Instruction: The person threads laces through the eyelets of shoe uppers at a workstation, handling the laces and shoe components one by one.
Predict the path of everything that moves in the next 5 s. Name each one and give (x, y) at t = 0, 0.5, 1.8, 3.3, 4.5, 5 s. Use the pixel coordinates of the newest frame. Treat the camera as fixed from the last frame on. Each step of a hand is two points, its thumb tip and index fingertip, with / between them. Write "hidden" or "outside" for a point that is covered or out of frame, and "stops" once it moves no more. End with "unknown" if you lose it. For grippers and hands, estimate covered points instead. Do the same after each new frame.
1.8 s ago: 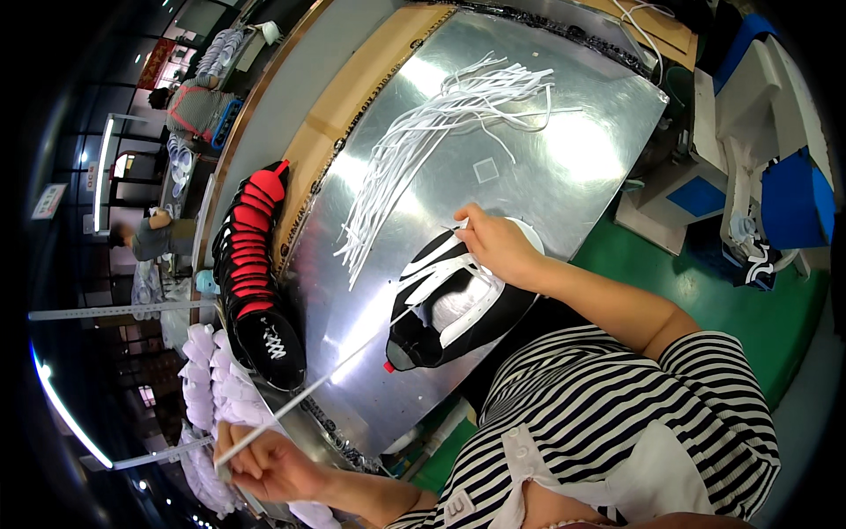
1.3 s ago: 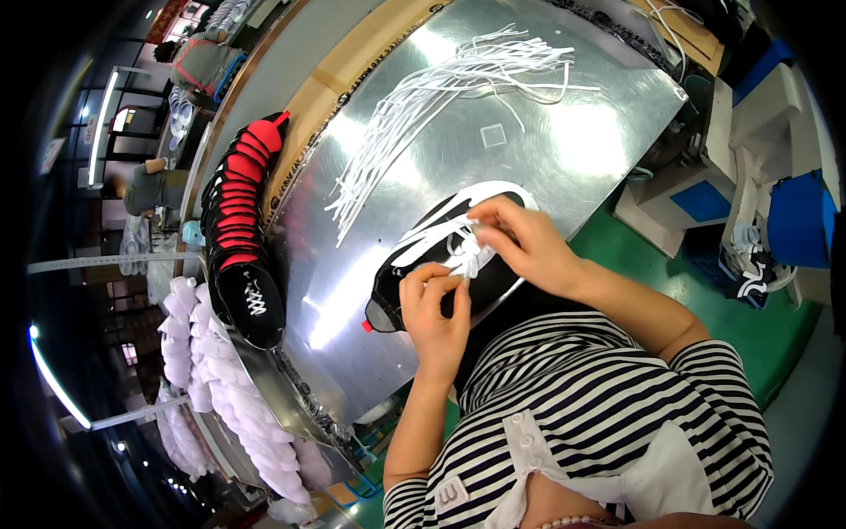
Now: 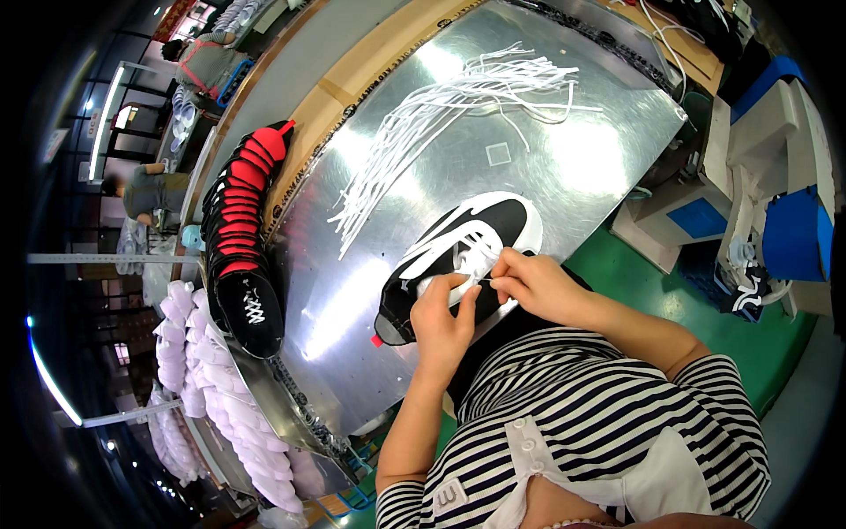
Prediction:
black and white shoe upper: (456, 264) (452, 270) (462, 293) (462, 293) (456, 264) (440, 238)
white shoelace: (477, 255) (477, 251) (475, 288) (477, 296) (478, 264) (467, 228)
metal lacing awl: (493, 279) (471, 283) (470, 250) (453, 268) hidden (516, 245)
left hand: (475, 288)/(462, 283) (477, 303)/(471, 303) (459, 282)/(429, 271) (453, 295)/(433, 274) (467, 286)/(455, 264) (463, 270)/(456, 253)
right hand: (496, 281)/(501, 276) (473, 294)/(465, 282) (455, 269)/(456, 267) (467, 284)/(468, 270) (515, 363)/(505, 355) (492, 258)/(496, 247)

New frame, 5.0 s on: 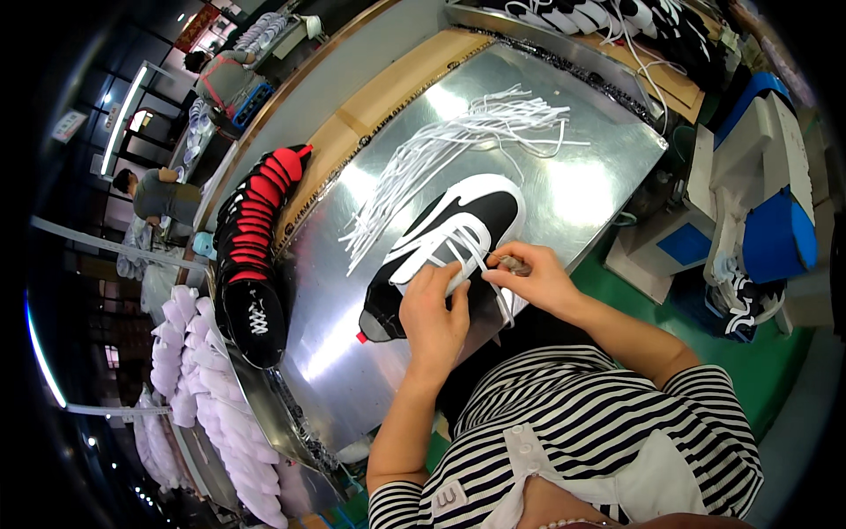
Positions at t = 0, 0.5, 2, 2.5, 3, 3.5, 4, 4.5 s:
black and white shoe upper: (443, 254) (449, 267) (456, 279) (438, 274) (441, 291) (452, 286) (454, 300) (454, 296)
white shoelace: (467, 249) (473, 270) (469, 267) (447, 294) (455, 298) (473, 278) (473, 296) (473, 294)
metal lacing awl: (510, 264) (514, 310) (487, 280) (452, 288) (464, 282) (489, 222) (469, 262) (486, 271)
left hand: (463, 284)/(456, 268) (461, 293)/(458, 279) (482, 297)/(473, 295) (469, 308)/(463, 303) (468, 314)/(463, 307) (473, 313)/(466, 301) (461, 286)/(433, 270) (460, 291)/(433, 273)
right hand: (489, 275)/(492, 266) (498, 325)/(496, 319) (482, 286)/(494, 277) (473, 293)/(454, 284) (472, 298)/(464, 290) (469, 240)/(461, 233) (459, 276)/(459, 272) (481, 279)/(483, 273)

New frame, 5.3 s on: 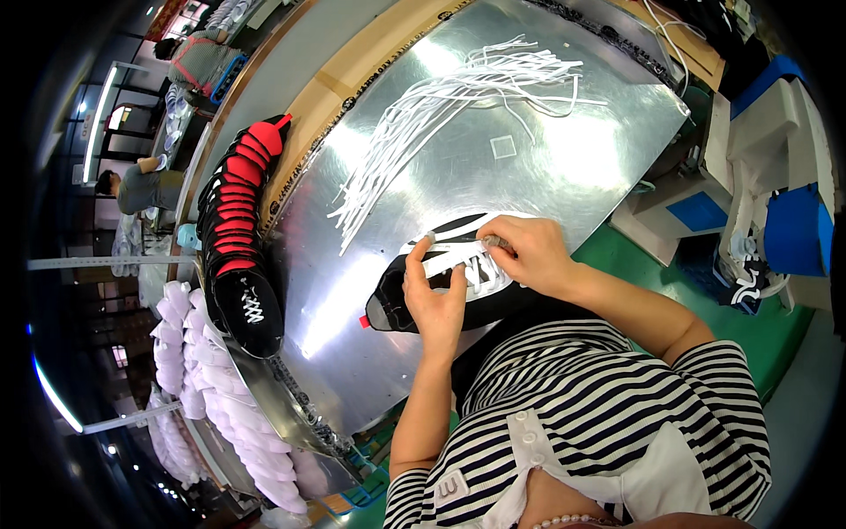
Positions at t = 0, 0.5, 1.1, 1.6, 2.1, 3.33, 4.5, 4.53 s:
metal lacing awl: (488, 241) (465, 269) (515, 276) (503, 274) (501, 287) hidden (489, 235) (490, 235)
left hand: (456, 268)/(426, 241) (457, 272)/(446, 247) (458, 298)/(434, 275) (461, 296)/(449, 287) (470, 290)/(451, 288) (474, 307)/(465, 295) (478, 294)/(441, 262) (478, 294)/(440, 260)
right hand: (490, 246)/(487, 233) (475, 267)/(470, 260) (505, 292)/(496, 284) (481, 285)/(482, 286) (493, 299)/(501, 285) (501, 301)/(502, 288) (496, 240)/(493, 232) (498, 239)/(495, 231)

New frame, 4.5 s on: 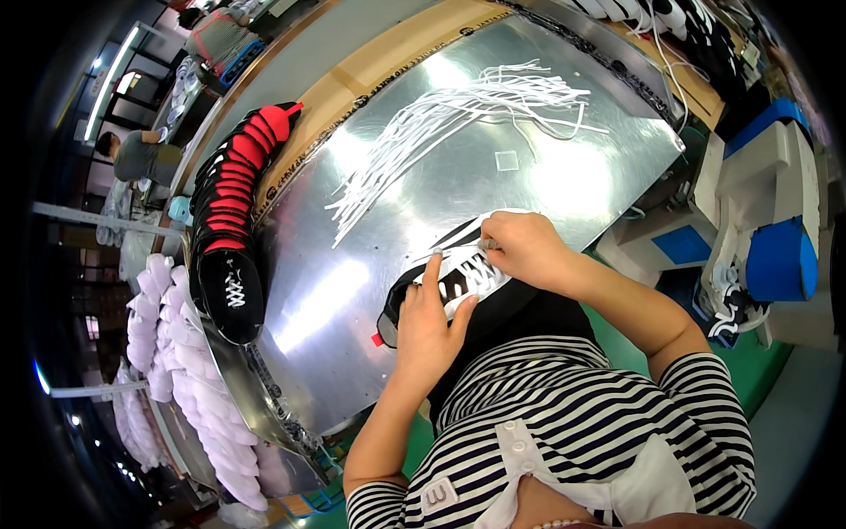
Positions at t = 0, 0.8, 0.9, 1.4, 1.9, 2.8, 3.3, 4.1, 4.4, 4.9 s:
black and white shoe upper: (463, 280) (468, 278) (468, 275) (469, 279) (471, 281) (476, 282) (480, 271) (362, 348) (382, 343) (368, 365)
white shoelace: (477, 272) (476, 275) (477, 272) (487, 270) (492, 278) (490, 283) (485, 279) (395, 348) (418, 343) (399, 361)
metal lacing awl: (485, 243) (492, 239) (493, 238) (497, 235) (472, 246) (481, 248) (553, 205) (665, 184) (620, 213) hidden
wooden drawer: hidden hidden hidden hidden hidden hidden hidden (603, 237) (605, 244) (634, 245)
left hand: (470, 298)/(435, 261) (458, 285)/(441, 249) (460, 284)/(441, 246) (461, 287)/(443, 247) (463, 284)/(442, 241) (455, 290)/(440, 246) (453, 288)/(445, 245) (382, 365)/(362, 345) (400, 361)/(379, 340) (383, 376)/(349, 353)
right hand: (493, 248)/(491, 240) (505, 292)/(494, 284) (508, 291)/(496, 283) (484, 252)/(483, 246) (473, 261)/(476, 251) (488, 262)/(484, 250) (528, 218)/(534, 208) (654, 192)/(642, 192) (626, 218)/(623, 222) (617, 271)/(614, 256)

